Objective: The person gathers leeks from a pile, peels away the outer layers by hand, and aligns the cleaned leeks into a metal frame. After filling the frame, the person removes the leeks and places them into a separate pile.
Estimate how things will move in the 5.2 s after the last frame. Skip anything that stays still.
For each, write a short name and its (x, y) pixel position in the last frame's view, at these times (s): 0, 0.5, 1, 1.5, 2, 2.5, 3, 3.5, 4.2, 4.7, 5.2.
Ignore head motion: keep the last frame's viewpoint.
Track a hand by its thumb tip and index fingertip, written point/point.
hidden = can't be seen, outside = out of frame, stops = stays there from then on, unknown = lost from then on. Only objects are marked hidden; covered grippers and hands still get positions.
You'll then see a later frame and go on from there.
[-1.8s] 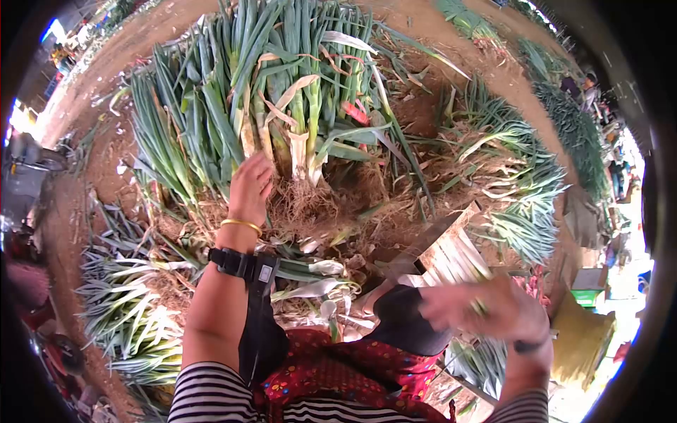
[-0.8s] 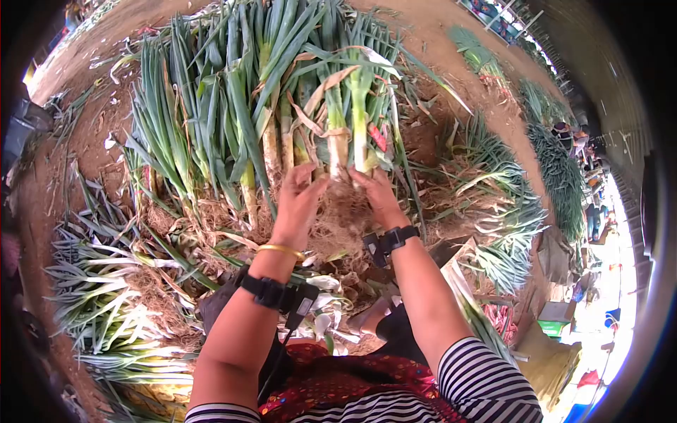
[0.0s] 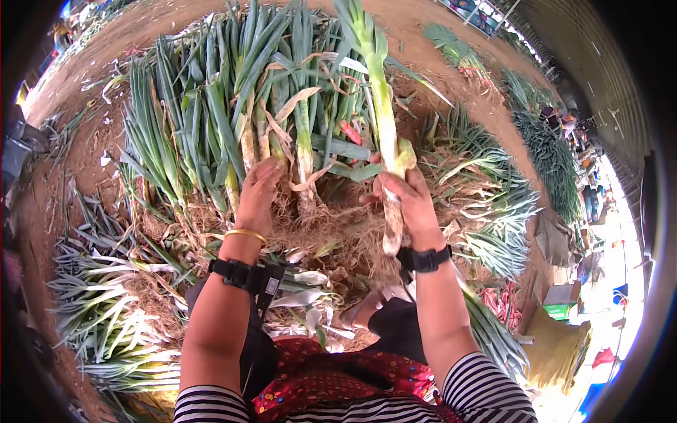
thick leek with broad leaves: (304, 135) (304, 135) (300, 114) (296, 233) (286, 241) (232, 236) (101, 208) (152, 247) (154, 258) (105, 224) (102, 246)
slender leek with green leaves: (383, 104) (321, 116) (331, 145) stops
left hand: (278, 168)/(276, 159) (251, 149)/(257, 141) (250, 150)/(254, 144) (261, 172)/(304, 179) (341, 271)/(271, 220) (264, 252)/(248, 190) (49, 223)/(70, 125) (103, 261)/(124, 186) (93, 216)/(127, 213) (42, 209)/(70, 194) (24, 243)/(47, 213)
right hand: (384, 173)/(381, 149) (317, 171)/(328, 162) (304, 162)/(313, 160) (324, 357)/(320, 317) (326, 284)/(334, 266) (367, 316)/(347, 311) (341, 329)/(352, 289) (289, 315)/(277, 300) (340, 379)/(325, 372) (404, 331)/(405, 325) (298, 322)/(295, 297)

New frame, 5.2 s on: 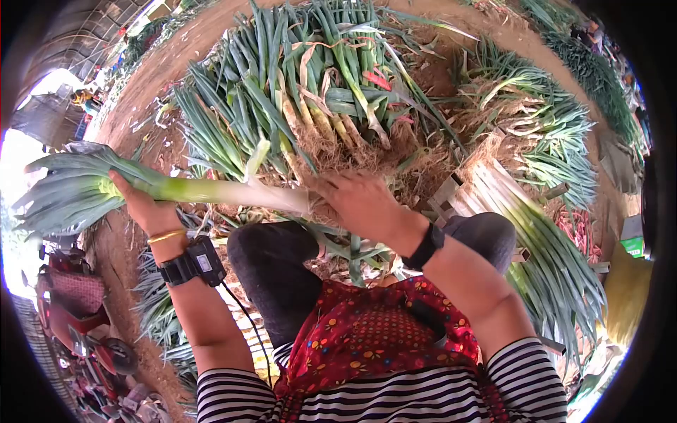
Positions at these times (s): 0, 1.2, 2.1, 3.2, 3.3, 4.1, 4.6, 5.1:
thick leek with broad leaves: (175, 189) (182, 209) (217, 203) (247, 206) (248, 210) (252, 200) (263, 215) (250, 209)
left hand: (110, 175)/(130, 163) (145, 178)/(165, 180) (164, 169)/(182, 171) (192, 174)/(217, 174) (193, 175)/(218, 171) (208, 169)/(230, 167) (233, 172)/(229, 179) (217, 180)/(214, 185)
right hand: (324, 205)/(317, 182) (465, 248)/(460, 241) (347, 247)/(336, 234) (310, 196)/(305, 204) (318, 189)/(311, 196) (301, 187)/(288, 192) (369, 254)/(359, 264) (414, 262)/(412, 240)

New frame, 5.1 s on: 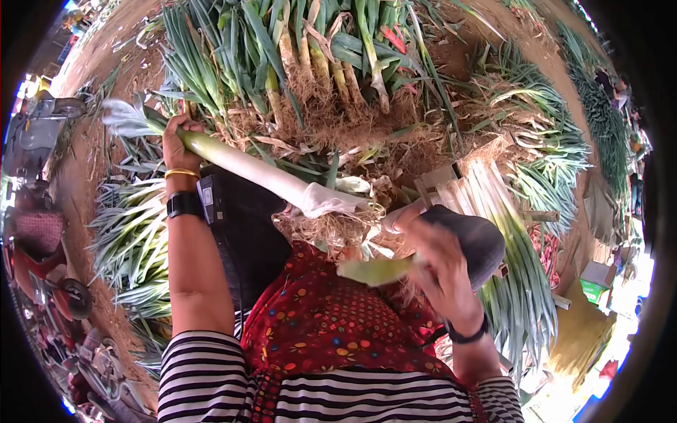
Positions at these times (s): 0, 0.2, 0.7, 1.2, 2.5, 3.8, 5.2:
thick leek with broad leaves: (217, 152) (218, 158) (221, 165) (215, 160) (250, 158) (225, 180) (236, 172)
left hand: (184, 113)/(179, 119) (191, 114)/(186, 118) (194, 114)/(189, 117) (186, 119)/(179, 127) (314, 206)/(311, 201) (253, 188)/(243, 203) (266, 171)/(264, 178)
right hand: (410, 266)/(413, 240) (352, 227)/(355, 191) (311, 253)/(315, 244) (409, 274)/(407, 264) (335, 205)/(327, 200) (298, 263)/(314, 257) (479, 297)/(464, 295)

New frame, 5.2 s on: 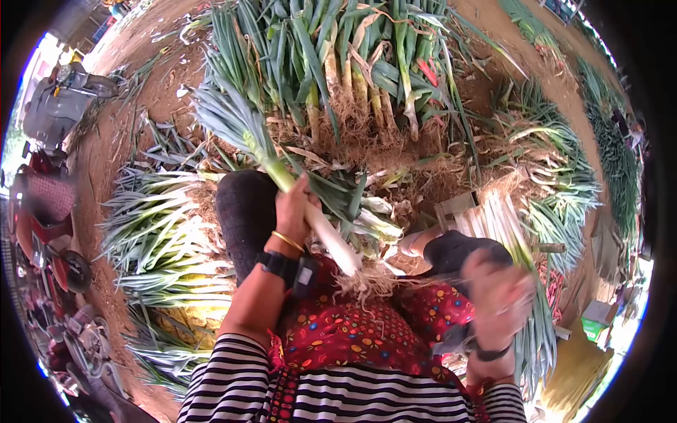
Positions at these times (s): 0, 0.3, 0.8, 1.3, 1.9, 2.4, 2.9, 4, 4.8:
thick leek with broad leaves: (279, 173) (302, 165) (336, 144) (317, 125) (254, 20) (294, 138) (333, 150) (242, 145) (118, 170)
left hand: (308, 176)/(304, 183) (356, 203)/(336, 190) (348, 138)/(338, 132) (238, 130)/(236, 101) (203, 118)/(226, 94) (203, 150)/(241, 114) (225, 119)/(229, 134) (175, 113)/(175, 135) (133, 173)/(157, 135)
right hand: (497, 289)/(484, 289) (340, 173)/(349, 149) (364, 160)/(356, 173) (433, 183)/(431, 185) (314, 188)/(312, 168) (363, 181)/(359, 184) (402, 228)/(409, 193) (371, 254)/(382, 196) (360, 252)/(349, 226)

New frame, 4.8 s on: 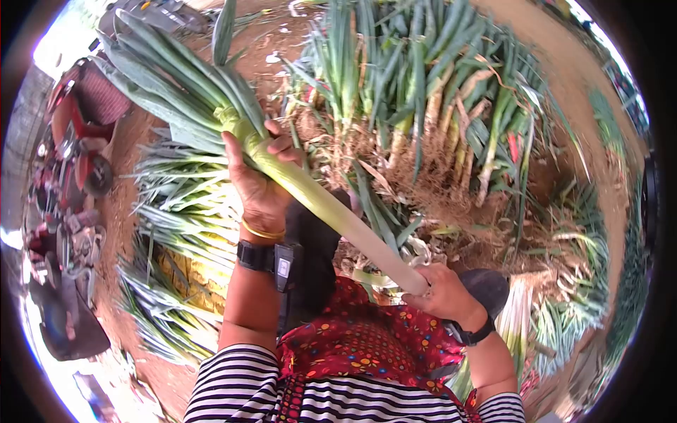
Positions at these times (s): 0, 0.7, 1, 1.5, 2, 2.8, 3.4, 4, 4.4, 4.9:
thick leek with broad leaves: (277, 167) (121, 238) (90, 276) (139, 297) (162, 302) hidden hidden hidden hidden hidden
slender leek with green leaves: (492, 148) (492, 148) (492, 148) (492, 148) (492, 148) (493, 132) (506, 123) (424, 160) (361, 158) (375, 157)
left hand: (226, 133)/(266, 105) (168, 198)/(185, 197) (150, 218)/(153, 221) (158, 297)/(158, 300) (231, 167)/(229, 152) (455, 124)/(453, 119) (465, 118)/(466, 121) (451, 147)/(452, 146) (340, 88)/(356, 101) (369, 121)/(381, 124)
right hand: (407, 297)/(407, 271) (292, 293)/(302, 287) (276, 294)/(280, 306) (418, 211)/(420, 195) (425, 210)/(432, 203) (472, 193)/(485, 192) (473, 217)/(479, 201) (430, 268)/(456, 253) (473, 313)/(459, 294) (441, 263)/(468, 238)

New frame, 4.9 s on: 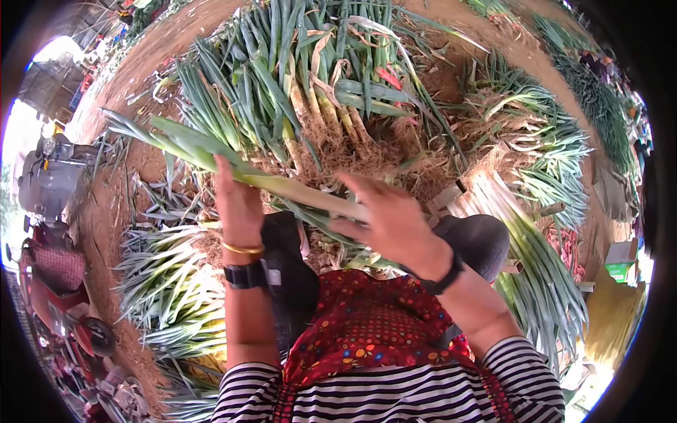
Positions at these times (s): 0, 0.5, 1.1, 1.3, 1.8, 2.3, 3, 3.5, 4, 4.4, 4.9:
slender leek with green leaves: (254, 178) (259, 188) (207, 205) (188, 192) (260, 167) (265, 168) (232, 164) (432, 113) (626, 245) (542, 262) (518, 240)
left hand: (219, 158)/(234, 153) (254, 172)/(265, 175) (168, 169)/(173, 182) (158, 161)/(161, 172) (232, 137)/(240, 122) (232, 137)/(234, 145) (206, 122)/(213, 117) (405, 180)/(417, 148) (403, 172)/(421, 132) (377, 188)/(390, 154) (345, 199)/(352, 168)
right hand: (337, 219)/(349, 182) (357, 169)/(350, 176) (410, 212)/(407, 230) (395, 230)/(403, 209) (362, 226)/(362, 210) (364, 235)/(359, 225) (417, 305)/(403, 297) (430, 181)/(389, 162) unknown

